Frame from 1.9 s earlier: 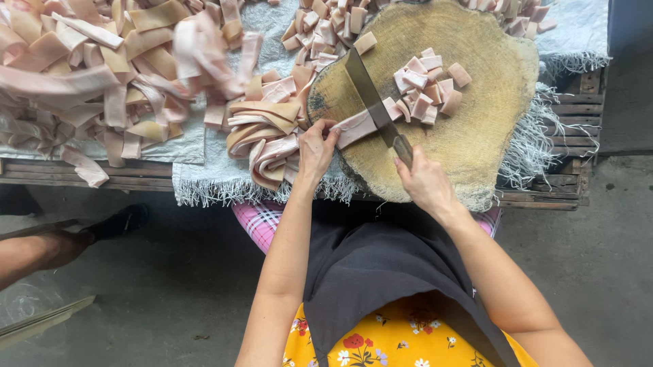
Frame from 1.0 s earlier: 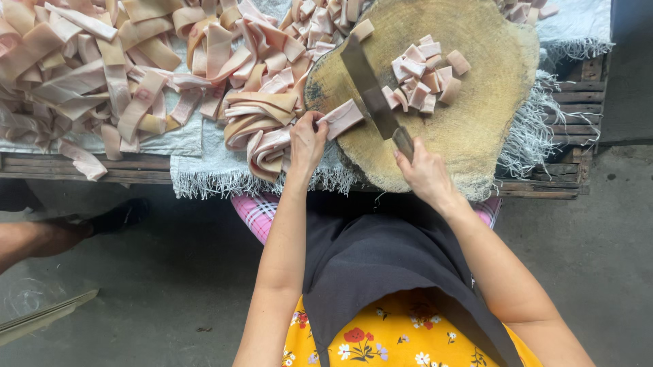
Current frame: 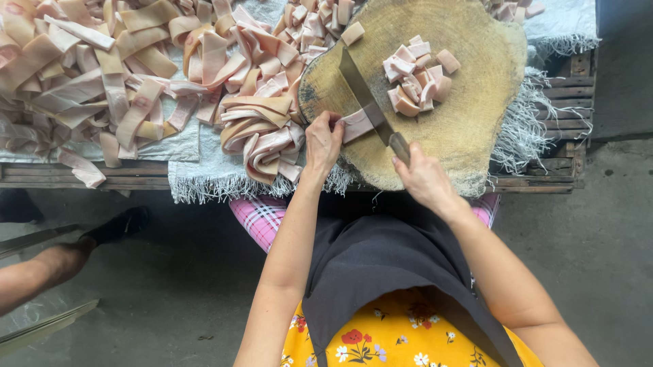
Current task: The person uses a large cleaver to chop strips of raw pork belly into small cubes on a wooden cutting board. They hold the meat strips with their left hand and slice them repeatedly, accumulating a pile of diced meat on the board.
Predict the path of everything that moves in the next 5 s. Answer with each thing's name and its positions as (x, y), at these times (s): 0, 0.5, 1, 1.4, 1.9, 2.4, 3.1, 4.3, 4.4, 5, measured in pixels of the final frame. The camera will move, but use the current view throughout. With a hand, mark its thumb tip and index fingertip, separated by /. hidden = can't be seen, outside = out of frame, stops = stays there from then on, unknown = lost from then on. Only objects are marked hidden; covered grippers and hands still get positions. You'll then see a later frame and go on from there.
large cleaver: (371, 105) (405, 68) (438, 117) (427, 125) (416, 115) (399, 77) (371, 101) (393, 43) (362, 58) (347, 103)
pork belly strip: (357, 124) (378, 124) (398, 124) (396, 128) (357, 125) (357, 123) (360, 126) (349, 117) (349, 117) (347, 124)
left hand: (340, 120)/(337, 118) (336, 116)/(336, 109) (375, 107)/(368, 96) (390, 131)/(383, 120) (343, 127)/(342, 119) (341, 125)/(338, 120) (348, 128)/(351, 116) (335, 116)/(332, 113) (336, 115)/(332, 113) (337, 115)/(339, 106)
right hand: (392, 155)/(407, 150) (430, 147)/(440, 142) (434, 177)/(446, 174) (423, 182)/(437, 176) (421, 174)/(434, 168) (415, 152)/(429, 142) (393, 158)/(409, 149) (396, 132)/(407, 118) (376, 136)/(390, 125) (374, 156)/(391, 147)

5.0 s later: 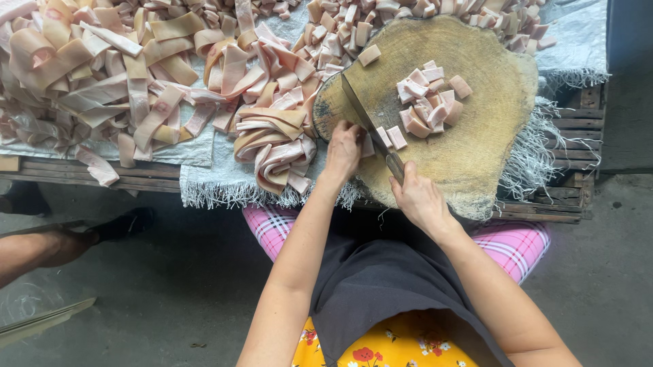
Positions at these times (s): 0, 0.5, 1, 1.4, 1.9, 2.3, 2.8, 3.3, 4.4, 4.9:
large cleaver: (368, 124) (379, 114) (394, 88) (367, 117) (358, 135) (425, 126) (425, 124) (422, 120) (383, 114) (378, 101)
long pork belly strip: hidden hidden (274, 122) (274, 122) (274, 122) (271, 119) (268, 117) (361, 132) (358, 140) (363, 133)
left hand: (357, 134)/(360, 126) (347, 147)/(348, 137) (360, 153)/(349, 124) (365, 143)/(358, 129) (270, 142)/(262, 129) (298, 124)/(293, 110) (249, 85)/(248, 89) (336, 137)/(332, 136) (336, 142)/(330, 139) (346, 137)/(342, 134)
right hand: (391, 177)/(409, 170) (396, 164)/(410, 156) (408, 169)/(420, 158) (389, 170)/(403, 157) (386, 192)/(396, 179) (436, 181)/(448, 180) (432, 179)/(446, 180) (433, 175)/(444, 173) (401, 167)/(416, 164) (398, 164)/(412, 157)

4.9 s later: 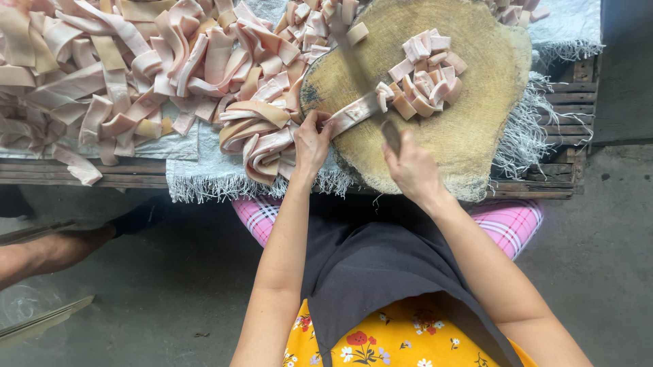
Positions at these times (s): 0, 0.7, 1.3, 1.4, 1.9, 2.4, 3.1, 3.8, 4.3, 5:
large cleaver: (362, 80) (355, 104) (344, 113) (343, 110) (462, 79) (480, 68) outside (474, 63) (430, 115) (413, 118)
pile of diced pork: (428, 74) (428, 74) (428, 74) (428, 74) (428, 74) (486, 15) hidden hidden hidden hidden
honing steel with black handle: hidden hidden hidden hidden hidden hidden hidden (182, 73) (182, 73) (196, 73)
left hand: (332, 121)/(327, 118) (334, 119)/(332, 115) (321, 117)/(318, 109) (327, 118)/(323, 110) (363, 132)/(344, 103) (435, 103)/(427, 43) outside (378, 104)/(385, 90) (344, 133)/(341, 122) (192, 119)/(176, 115)
right hand: (386, 146)/(401, 137) (380, 155)/(392, 150) (374, 161)/(387, 154) (374, 162)/(388, 155) (451, 148)/(456, 154) (451, 131)/(461, 135) (498, 34)/(503, 37) (475, 145)/(488, 134) (440, 175)/(455, 168) (424, 174)/(441, 157)

